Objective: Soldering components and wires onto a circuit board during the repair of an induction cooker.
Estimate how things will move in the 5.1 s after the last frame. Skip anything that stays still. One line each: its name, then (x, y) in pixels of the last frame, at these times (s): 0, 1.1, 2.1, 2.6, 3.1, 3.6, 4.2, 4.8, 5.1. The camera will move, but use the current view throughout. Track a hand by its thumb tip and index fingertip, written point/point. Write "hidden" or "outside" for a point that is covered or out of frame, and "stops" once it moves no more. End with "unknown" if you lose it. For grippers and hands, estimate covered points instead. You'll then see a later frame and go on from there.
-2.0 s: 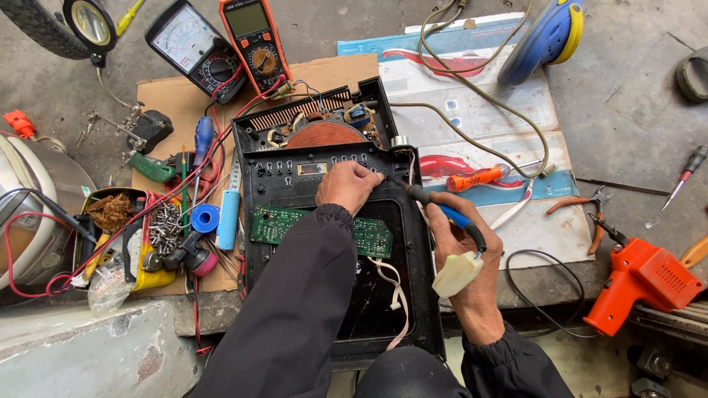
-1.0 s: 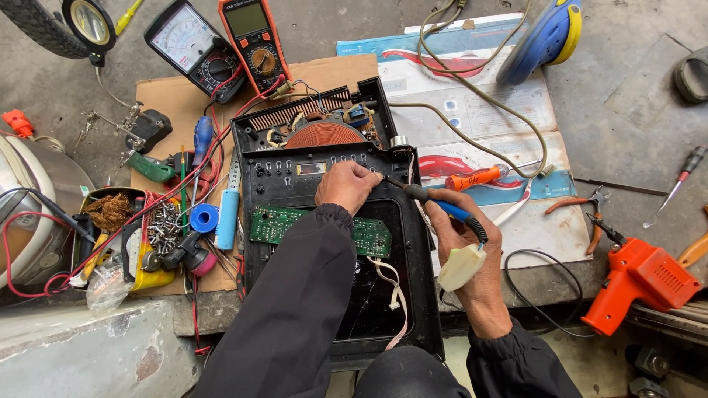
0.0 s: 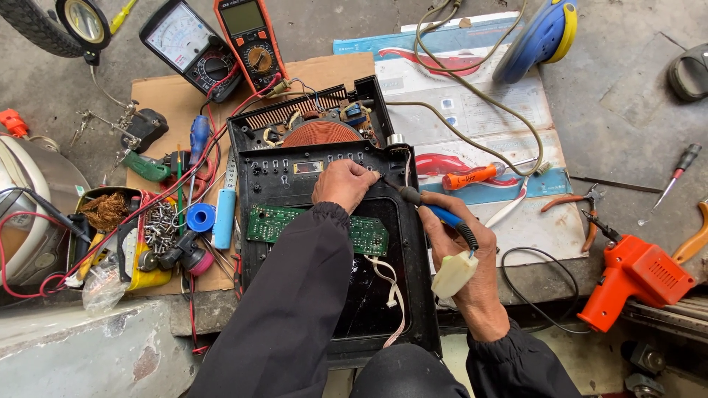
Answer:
blue-handled soldering iron: (433, 208) (439, 207) (438, 209) (438, 207) (436, 207) (436, 204) (432, 203) (393, 222) (419, 222)
right hand: (424, 208)/(425, 195) (428, 206)/(429, 192) (428, 208)/(430, 196) (428, 209)/(430, 196) (429, 208)/(431, 193) (428, 205)/(429, 191) (423, 203)/(426, 190) (383, 228)/(384, 208) (409, 229)/(410, 209)

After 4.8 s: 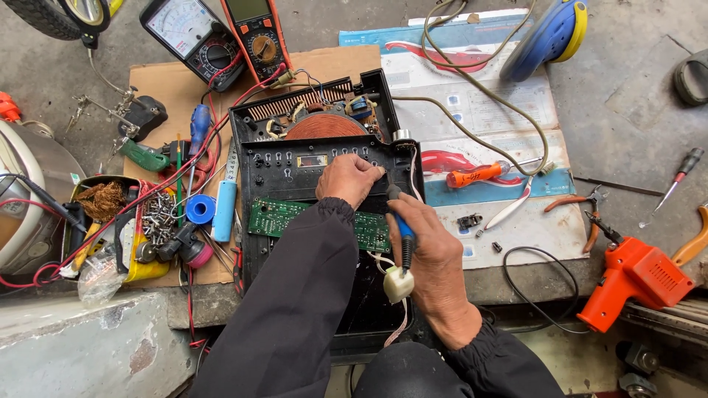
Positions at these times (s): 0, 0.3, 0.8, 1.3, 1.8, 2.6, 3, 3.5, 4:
blue-handled soldering iron: (400, 218) (427, 218) (442, 210) (430, 216) (456, 206) (466, 171) (462, 169) (471, 170) (462, 171)
right hand: (390, 223)/(391, 203) (417, 225)/(418, 204) (435, 212)/(435, 203) (422, 220)/(422, 205) (449, 205)/(453, 195) (463, 179)/(461, 176) (461, 178)/(459, 174) (467, 176)/(466, 173) (453, 176)/(453, 171)

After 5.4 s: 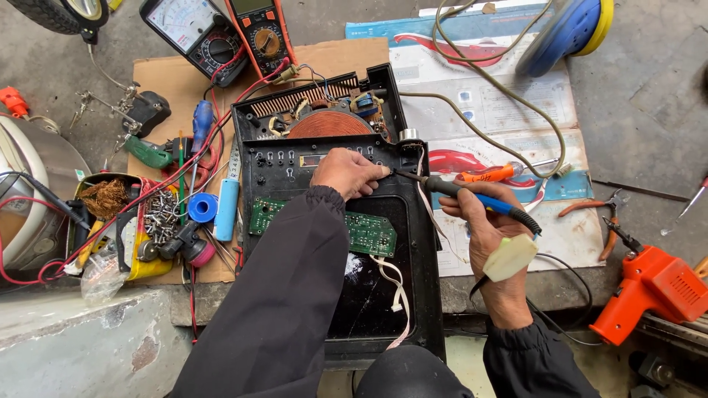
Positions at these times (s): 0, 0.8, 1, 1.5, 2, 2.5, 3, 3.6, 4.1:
right hand: (463, 192)/(464, 188) (461, 191)/(463, 186) (465, 190)/(469, 186) (466, 189)/(471, 186) (472, 191)/(477, 185) (465, 192)/(467, 189) (464, 191)/(469, 187) (456, 200)/(460, 193) (449, 205)/(454, 197)

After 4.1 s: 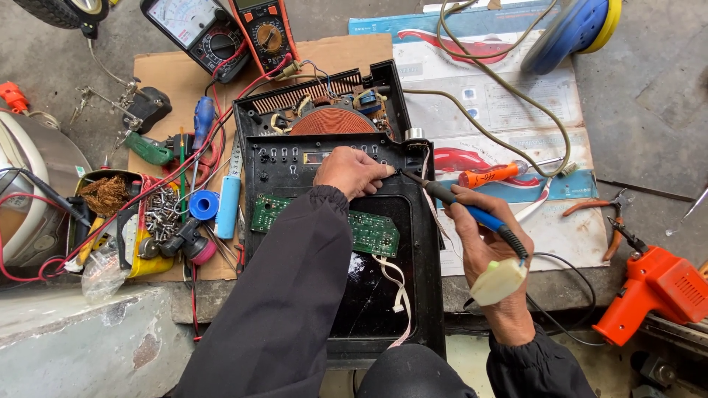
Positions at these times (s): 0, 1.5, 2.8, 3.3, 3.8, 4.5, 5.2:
blue-handled soldering iron: (462, 205) (456, 199) (472, 197) (471, 198) (474, 199) (464, 195) (459, 190)
right hand: (453, 204)/(459, 196) (446, 196)/(450, 188) (468, 192)/(472, 188) (468, 193)/(472, 190) (470, 194)/(475, 190) (452, 196)/(459, 185) (444, 190)/(449, 179)

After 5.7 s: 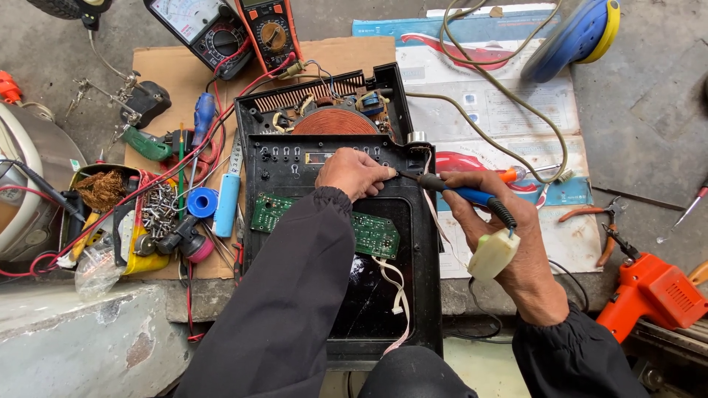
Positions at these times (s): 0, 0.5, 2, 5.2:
blue-handled soldering iron: (456, 190) (426, 204) (458, 207) outside
left hand: (388, 174)/(382, 178) (390, 175)/(383, 177) (389, 177)/(383, 179) (358, 361)/(358, 367)
right hand: (445, 195)/(447, 183) (420, 210)/(408, 196) (451, 212)/(450, 197) outside

